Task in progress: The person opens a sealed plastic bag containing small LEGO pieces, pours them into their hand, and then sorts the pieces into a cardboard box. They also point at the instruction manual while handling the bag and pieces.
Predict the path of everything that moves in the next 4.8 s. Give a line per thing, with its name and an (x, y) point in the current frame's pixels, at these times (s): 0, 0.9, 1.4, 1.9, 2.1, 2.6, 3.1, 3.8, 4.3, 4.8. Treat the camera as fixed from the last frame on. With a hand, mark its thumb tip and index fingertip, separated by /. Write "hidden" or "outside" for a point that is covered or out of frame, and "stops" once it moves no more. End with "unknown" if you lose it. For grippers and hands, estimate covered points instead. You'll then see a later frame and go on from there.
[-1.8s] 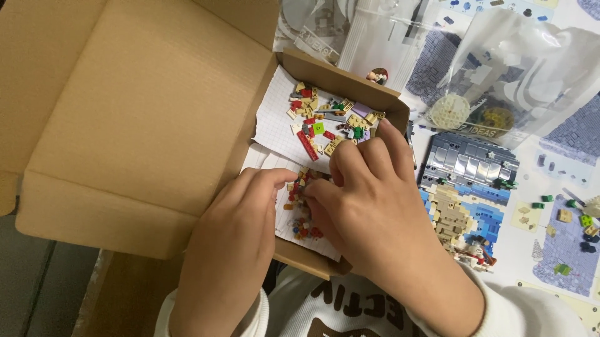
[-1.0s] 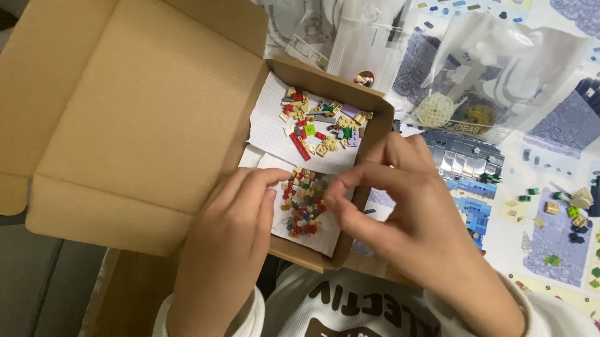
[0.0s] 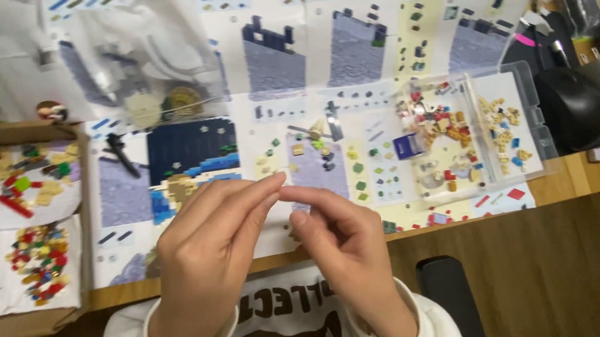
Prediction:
tiny yellow LEGO piece: hidden hidden hidden (345, 208) (282, 212) (137, 209) outside outside outside outside
left hand: (267, 198)/(278, 177) (393, 200)/(387, 191) (388, 196)/(383, 196) (348, 200)/(348, 210) (280, 207)/(281, 211) (134, 208)/(132, 197) outside outside outside outside
right hand: (295, 213)/(278, 197) (437, 214)/(414, 218) (444, 210)/(424, 214) (468, 240)/(446, 247) (385, 218)/(365, 218) (215, 174)/(195, 142) (106, 256)/(72, 257) (91, 215)/(72, 212) (132, 191)/(129, 182) (158, 182)/(152, 170)

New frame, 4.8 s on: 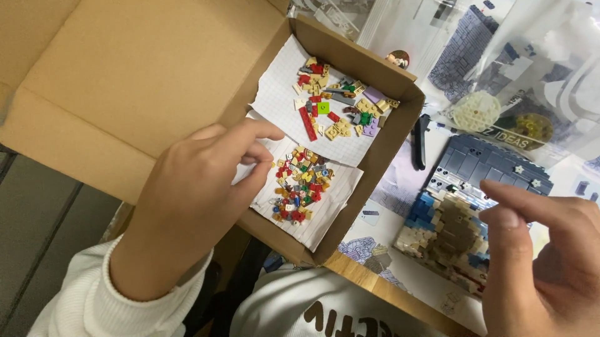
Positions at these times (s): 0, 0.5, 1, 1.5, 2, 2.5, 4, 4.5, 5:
grid paper sheet with larger LEGO pieces: (319, 105) (319, 105) (319, 105) (319, 105) (319, 105) (319, 105) (330, 101) stops
left hand: (262, 160)/(276, 141) (243, 186)/(280, 182) (250, 195)/(276, 191) (264, 205)/(279, 205) (263, 203)/(276, 202) (249, 165)/(296, 161) (253, 145)/(291, 133) (262, 153)/(276, 159) (259, 156)/(280, 158)
right hand: (505, 206)/(488, 184) (507, 205)/(493, 184) (511, 212)/(500, 187) (513, 211)/(499, 189) (513, 212)/(499, 190) (507, 205)/(494, 185) stops

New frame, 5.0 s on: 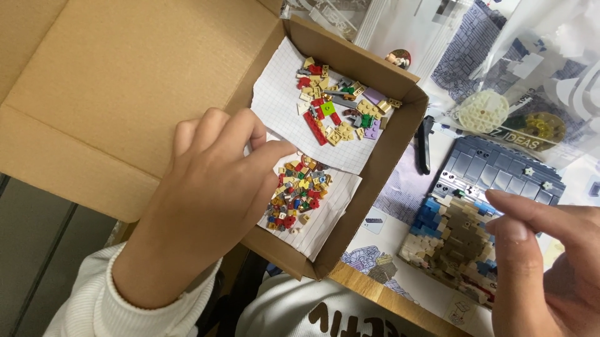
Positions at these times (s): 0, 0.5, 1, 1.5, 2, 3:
left hand: (254, 168)/(275, 169) (270, 171)/(291, 174) (260, 180)/(282, 180) (241, 195)/(269, 206) (225, 195)/(251, 212) (228, 202)/(268, 220)

